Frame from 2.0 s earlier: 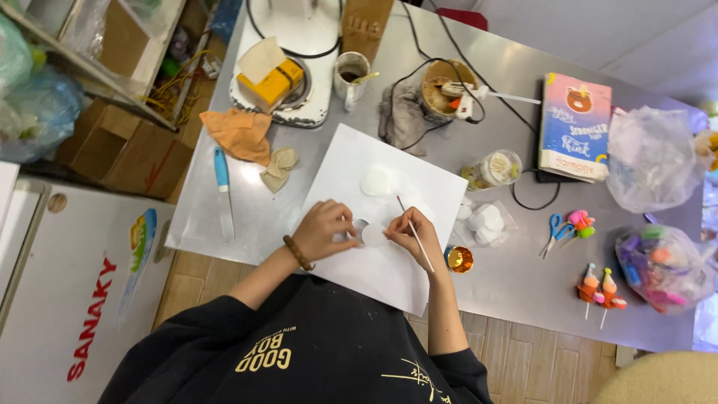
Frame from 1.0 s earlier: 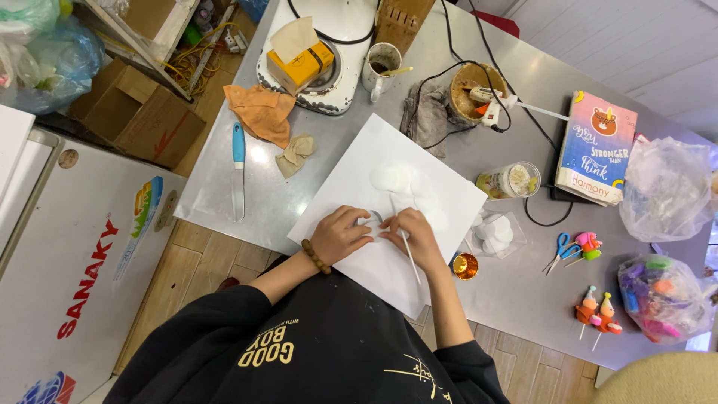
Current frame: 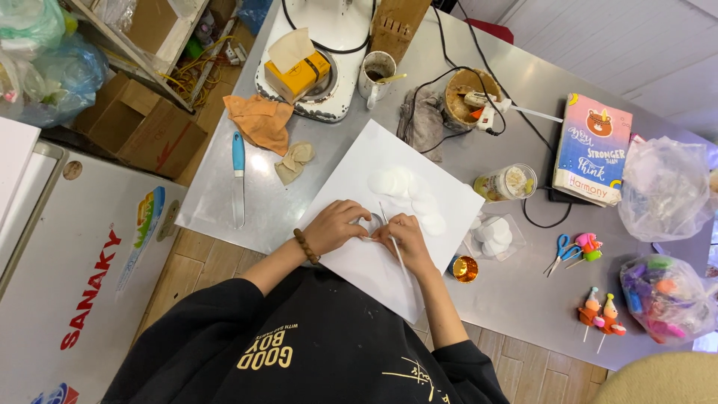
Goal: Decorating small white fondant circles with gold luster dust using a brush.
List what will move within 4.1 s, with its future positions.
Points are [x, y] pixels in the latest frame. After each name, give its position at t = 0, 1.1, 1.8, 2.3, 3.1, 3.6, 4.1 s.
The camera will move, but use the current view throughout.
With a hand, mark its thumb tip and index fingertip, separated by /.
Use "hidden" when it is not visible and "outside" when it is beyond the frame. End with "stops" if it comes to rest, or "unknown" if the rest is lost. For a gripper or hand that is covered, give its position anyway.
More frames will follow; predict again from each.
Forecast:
thin white paintbrush: [395, 244] [441, 276] [509, 354] [520, 301] [592, 372] [527, 326] [539, 330]
left hand: [365, 234]/[363, 232] [358, 228]/[362, 222] [495, 367]/[495, 369] [504, 318]/[505, 312] [573, 381]/[575, 376] [512, 340]/[512, 334] [521, 345]/[521, 340]
right hand: [374, 237]/[384, 244] [434, 258]/[443, 251] outside outside outside outside outside

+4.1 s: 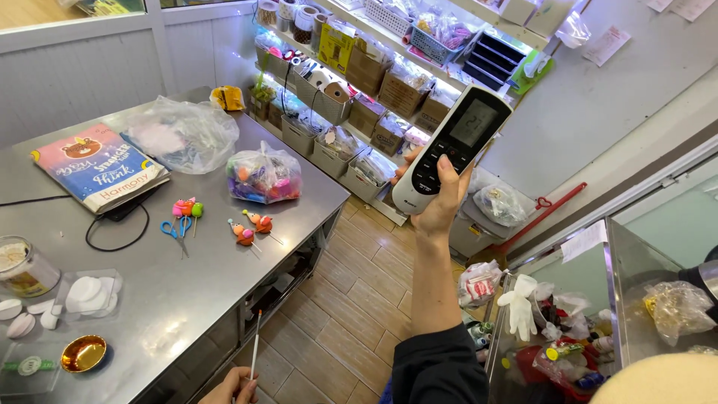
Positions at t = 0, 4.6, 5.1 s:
white and black remote control: [451, 150] outside outside
right hand: [443, 160]/[451, 132] outside outside

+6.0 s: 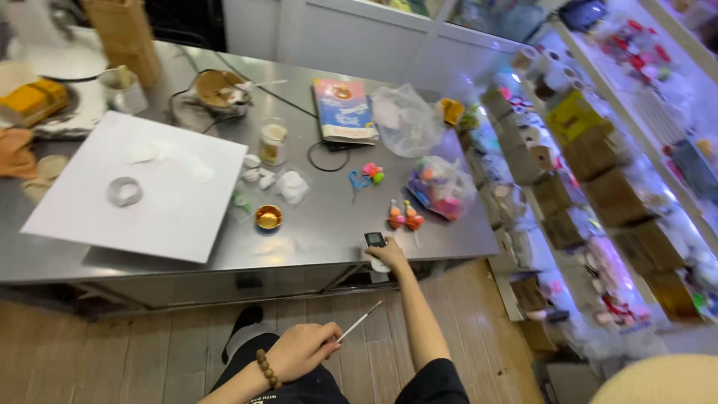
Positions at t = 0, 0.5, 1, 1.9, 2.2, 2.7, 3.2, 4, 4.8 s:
thin white paintbrush: [355, 325] [277, 279] [289, 247] [235, 211] [237, 209] [230, 205] [235, 196] [227, 184] [193, 218]
white and black remote control: [377, 251] [352, 244] [344, 239] stops
small white fondant circle: [201, 174] [201, 174] [201, 174] hidden hidden hidden [211, 188] [192, 174] [150, 208]
left hand: [337, 345]/[336, 343] [272, 299]/[271, 303] [193, 241]/[201, 236] [201, 200]/[203, 191] [220, 209]/[225, 196] [207, 211]/[205, 196] [216, 202]/[217, 184] [192, 174]/[197, 176] [161, 218]/[146, 211]
right hand: [369, 250]/[381, 244] [342, 240]/[362, 223] [283, 234]/[289, 234] [217, 204]/[232, 193] [219, 203]/[230, 197] [211, 208]/[222, 195] [213, 202]/[227, 189] [208, 179]/[221, 178] [169, 222]/[185, 218]

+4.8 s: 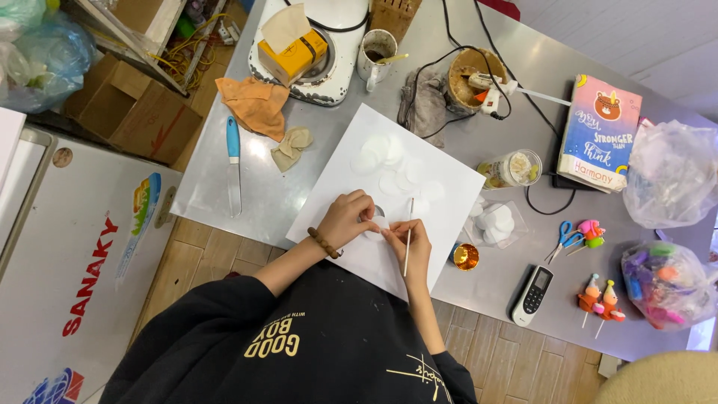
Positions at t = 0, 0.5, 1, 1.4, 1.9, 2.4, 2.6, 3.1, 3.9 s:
thin white paintbrush: [408, 238] [406, 230] [400, 232] [401, 232] [429, 233] [455, 198] [475, 213] [429, 241] [418, 240]
small white fondant circle: hidden hidden hidden hidden hidden [407, 234] [407, 234] [391, 231] [387, 231]
left hand: [379, 230]/[367, 219] [377, 233]/[368, 220] [375, 226]/[363, 226] [374, 225]/[363, 222] [367, 224]/[360, 222] [368, 221]/[369, 213] [367, 208]/[368, 203] [369, 212]/[370, 206] [384, 224]/[378, 226]
right hand: [382, 232]/[398, 232] [377, 226]/[397, 226] [381, 225]/[390, 235] [379, 228]/[393, 237] [407, 222]/[419, 225] [432, 191]/[451, 193] [450, 192]/[473, 199] [398, 235]/[426, 235] [390, 229]/[414, 230]

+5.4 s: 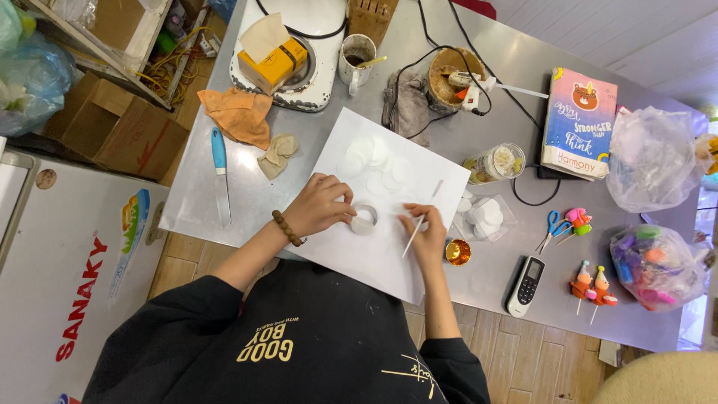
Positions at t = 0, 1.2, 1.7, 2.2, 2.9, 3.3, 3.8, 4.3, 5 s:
thin white paintbrush: [420, 222] [383, 230] [426, 223] [437, 214] [443, 223] [442, 224] [446, 226] [424, 231] [403, 233]
small white fondant circle: hidden hidden hidden hidden hidden [365, 151] [373, 153] [383, 225] [367, 232]
left hand: [353, 220]/[350, 213] [359, 224]/[351, 217] [354, 220]/[350, 217] [340, 208]/[337, 199] [368, 197]/[370, 175] [366, 158]/[356, 147] [364, 152]/[369, 147] [371, 224]/[380, 220] [358, 238]/[350, 230]
right hand: [397, 215]/[411, 214] [364, 229]/[373, 232] [408, 214]/[420, 214] [414, 204]/[436, 207] [433, 206]/[445, 212] [432, 207]/[440, 211] [440, 208]/[445, 211] [395, 221]/[416, 228] [370, 236]/[397, 233]

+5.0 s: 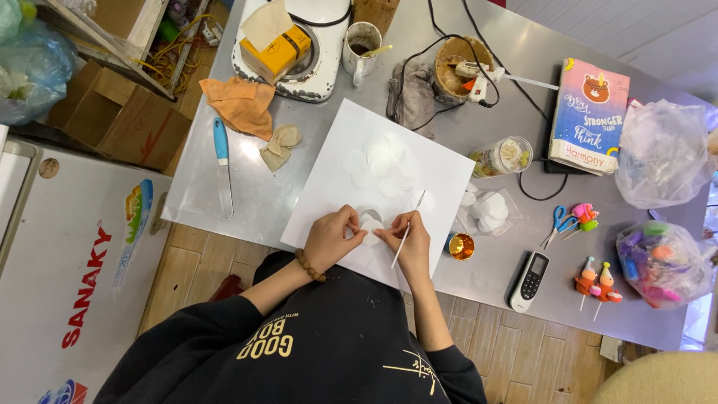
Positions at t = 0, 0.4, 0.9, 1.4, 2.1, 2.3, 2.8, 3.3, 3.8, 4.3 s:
thin white paintbrush: [407, 230] [406, 227] [405, 225] [405, 226] [391, 234] [391, 233] [387, 250] [493, 272] [479, 258] [428, 247]
right hand: [374, 233]/[401, 230] [374, 232]/[399, 227] [374, 232]/[397, 224] [374, 234]/[397, 225] [372, 233]/[386, 244] [370, 233]/[384, 242] [370, 237]/[380, 241] [486, 257]/[490, 256] [471, 249]/[471, 251] [409, 235]/[402, 231]

